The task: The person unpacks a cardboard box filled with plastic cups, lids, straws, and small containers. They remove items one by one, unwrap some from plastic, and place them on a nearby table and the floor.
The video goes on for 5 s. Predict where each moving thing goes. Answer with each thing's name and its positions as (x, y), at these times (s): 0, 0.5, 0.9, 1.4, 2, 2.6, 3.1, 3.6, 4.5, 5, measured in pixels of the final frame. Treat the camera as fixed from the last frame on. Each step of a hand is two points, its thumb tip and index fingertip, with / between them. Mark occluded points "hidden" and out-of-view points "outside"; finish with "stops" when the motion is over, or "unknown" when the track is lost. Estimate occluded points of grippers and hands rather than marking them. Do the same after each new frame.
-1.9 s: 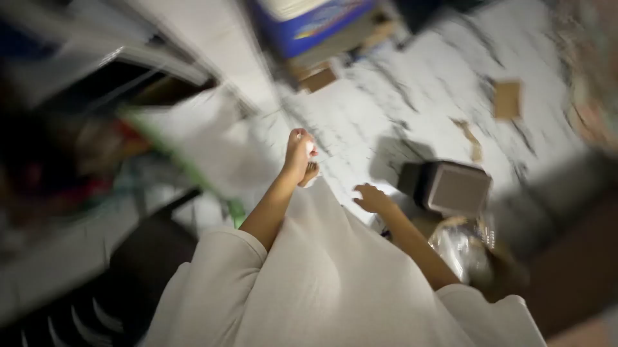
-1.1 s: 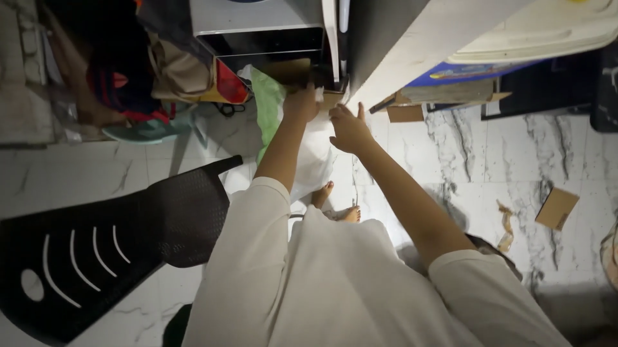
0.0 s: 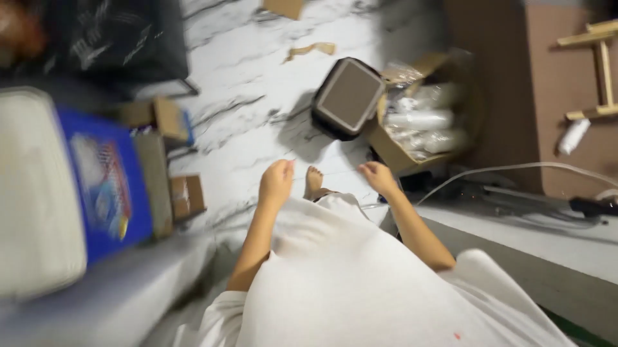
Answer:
open cardboard box: (425, 116) (425, 116) (425, 116) (425, 116) (395, 126) (398, 125) (416, 139) (468, 80) outside outside
left hand: (294, 164)/(290, 171) (350, 90)/(351, 88) (391, 33)/(390, 34) (414, 64)/(409, 66) (401, 76)/(396, 67) (401, 58)/(396, 56) (408, 49)/(408, 48) outside (255, 1)/outside outside
right hand: (361, 167)/(362, 168) (370, 139)/(369, 142) (406, 124)/(398, 130) (410, 134)/(402, 138) (414, 155)/(417, 164) (416, 172)/(413, 176) (445, 172)/(444, 178) (490, 140)/(492, 147) (380, 16)/(383, 20) outside

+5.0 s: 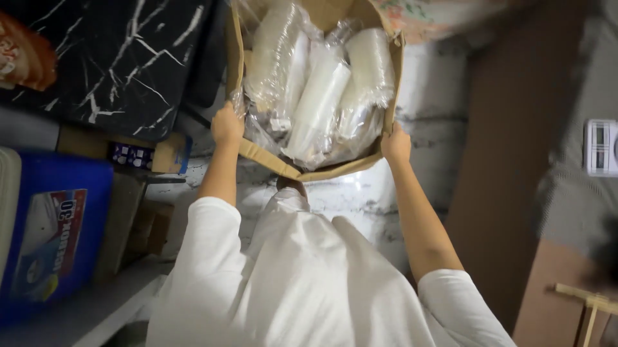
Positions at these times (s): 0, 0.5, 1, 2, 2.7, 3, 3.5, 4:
open cardboard box: (314, 85) (331, 96) (303, 99) stops
short sleeve of plastic cups: (317, 111) (317, 111) (258, 71) (3, 58) stops
sleeve of clear lids: (273, 53) (273, 53) (267, 9) (125, 48) (102, 67) stops
sleeve of clear lids: (370, 67) (370, 67) (370, 67) (343, 71) (189, 18) (97, 1) (97, 1) hidden
sleeve of plastic cups: (293, 82) (293, 82) (293, 82) (293, 82) (293, 82) (293, 82) (270, 95) (202, 91)
long sleeve of large plastic cups: hidden hidden hidden (240, 56) (240, 56) (240, 56) (248, 67) (219, 10)
left hand: (240, 112)/(231, 109) (319, 133)/(295, 106) (277, 124)/(237, 91) (170, 106)/(161, 84) (166, 122)/(139, 92) (181, 102)/(156, 76) (292, 147)/(260, 126) (204, 173)/(211, 147)
right hand: (386, 131)/(390, 127) (398, 133)/(404, 125) (310, 74)/(310, 61) (271, 77)/(290, 45) (192, 44)/(208, 7) (293, 107)/(324, 84) (292, 129)/(322, 95) (311, 69)/(311, 67)

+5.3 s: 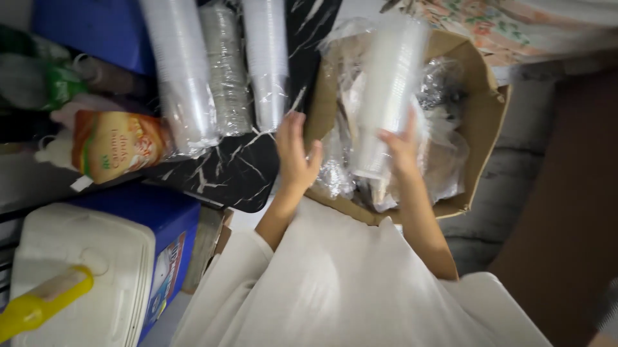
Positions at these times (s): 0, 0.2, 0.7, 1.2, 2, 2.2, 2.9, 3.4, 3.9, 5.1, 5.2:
sleeve of plastic cups: (389, 96) (252, 65) (254, 73) stops
clear bag of tan paper wrappers: (430, 159) (430, 159) (424, 161) (426, 113) hidden hidden hidden hidden outside stops
flat pack of brown paper: (362, 132) (362, 132) (362, 132) (362, 132) (362, 132) (337, 122) (360, 123) hidden hidden hidden hidden
bundle of white plastic bags: hidden (401, 125) (401, 125) (401, 125) (401, 125) (401, 125) (401, 125) (401, 125) (401, 125) (416, 141) (401, 141)
left hand: (319, 141)/(299, 113) (279, 126)/(264, 101) (309, 128)/(301, 101) (363, 143)/(361, 136) unknown
right hand: (381, 134)/(407, 104) (298, 112)/(314, 75) (370, 161)/(384, 155) (372, 183)/(362, 161) (351, 166)/(353, 151) (343, 159)/(356, 142) (383, 161)/(378, 156) (380, 175)/(378, 166) (400, 180)/(424, 171) (377, 157)/(407, 141) (378, 160)/(389, 150)

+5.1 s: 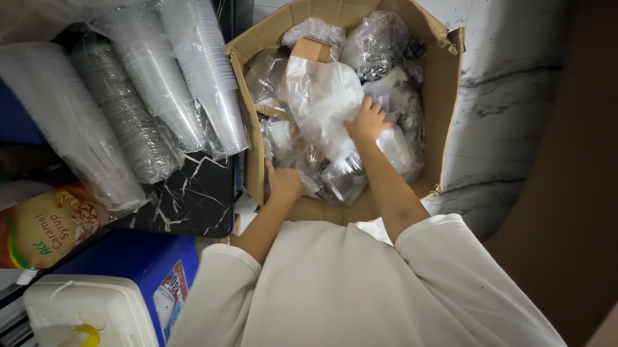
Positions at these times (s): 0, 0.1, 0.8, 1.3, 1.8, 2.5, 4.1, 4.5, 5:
bundle of white plastic bags: (333, 101) (328, 105) (327, 138) (64, 167) (63, 184) (166, 201) (65, 226) stops
stack of square kraft trays: (299, 146) (299, 146) (299, 146) (299, 146) (299, 146) (299, 146) (298, 119) (290, 125) (197, 158)
translucent white plastic bag: hidden hidden hidden (340, 94) (340, 94) (340, 94) (340, 94) (340, 94) (318, 109)
left hand: (299, 186)/(292, 184) (297, 170)/(294, 151) (315, 136)/(304, 118) (111, 199)/(61, 167) (156, 159)/(158, 131) (219, 200)/(225, 188) unknown
right hand: (344, 124)/(370, 97) (350, 126)/(359, 113) (348, 174)/(344, 162) (337, 132)/(363, 97) (334, 119)/(337, 104) (336, 111)/(340, 94) (331, 107)/(353, 99) (338, 112)/(349, 112) (372, 101)/(344, 102)

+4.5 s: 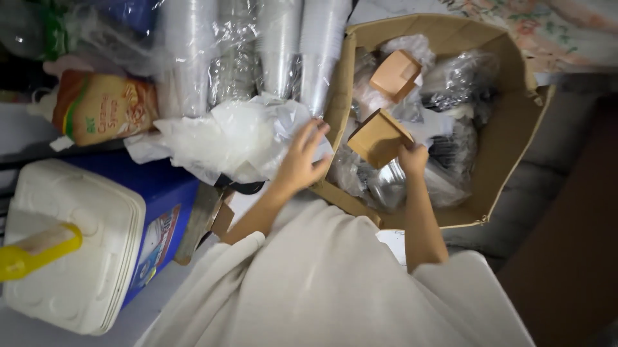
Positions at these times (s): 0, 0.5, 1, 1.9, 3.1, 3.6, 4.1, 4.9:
stack of square kraft trays: (380, 139) (302, 126) (241, 128) (265, 126) (246, 142) (263, 144) (327, 150) (358, 200)
stack of clear square lids: (386, 183) (386, 183) (386, 183) (381, 180) (246, 132) (257, 138) (299, 150) (333, 188)
single orange-brown paper tray: (395, 75) (395, 75) (395, 75) (395, 75) (395, 75) (395, 75) (395, 75) (384, 197)
translucent white plastic bag: (427, 125) (399, 135) (412, 127) stops
empty clear plastic bag: (121, 40) (121, 40) (121, 40) (121, 40) (133, 89) (132, 7) stops
left hand: (329, 155)/(327, 124) (286, 124)/(287, 118) (228, 132)/(221, 120) (248, 135)/(233, 121) (143, 135)/(136, 125) (216, 123)/(175, 104) (287, 147)/(289, 133) (336, 176)/(342, 167)
right hand: (400, 144)/(408, 148) (451, 155)/(424, 142) (391, 156)/(405, 142) (393, 179)/(402, 159) (272, 145)/(286, 118) (290, 160)/(292, 125) (363, 108)/(374, 88) (375, 158)/(371, 157)

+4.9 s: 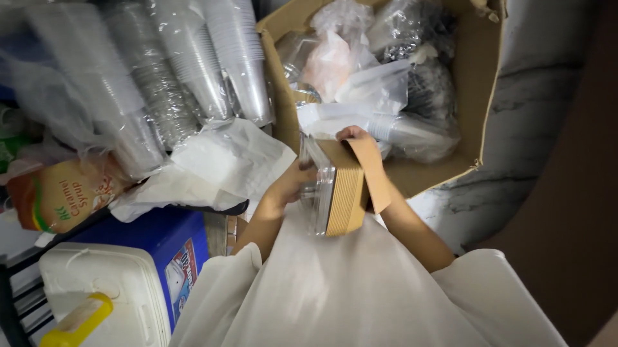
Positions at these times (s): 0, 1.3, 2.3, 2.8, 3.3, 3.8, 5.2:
stack of square kraft trays: (344, 188) (282, 199) (293, 189) (299, 150) (228, 130) (249, 133) (245, 143)
stack of clear square lids: (317, 185) (264, 208) (274, 201) (282, 171) (214, 139) (235, 132) (225, 145)
single orange-brown paper tray: (370, 173) (313, 194) (321, 177) (320, 140) hidden hidden hidden
translucent white plastic bag: (375, 89) (375, 89) (416, 141) (424, 129) (410, 93) (429, 114) (421, 110)
plastic bag of pink items: (326, 66) (326, 66) (371, 163) (374, 141) (380, 124) stops
left hand: (317, 172)/(322, 159) (260, 209)/(269, 203) (272, 185)/(278, 180) (270, 162)/(276, 152) (215, 152)/(220, 145) (225, 146)/(181, 150) (407, 143)/(382, 121)
right hand: (345, 138)/(341, 138) (332, 190)/(322, 174) (400, 181)/(388, 170) (388, 162)/(387, 141) (359, 119)/(356, 89) (397, 132)/(422, 99) (452, 114)/(462, 104)

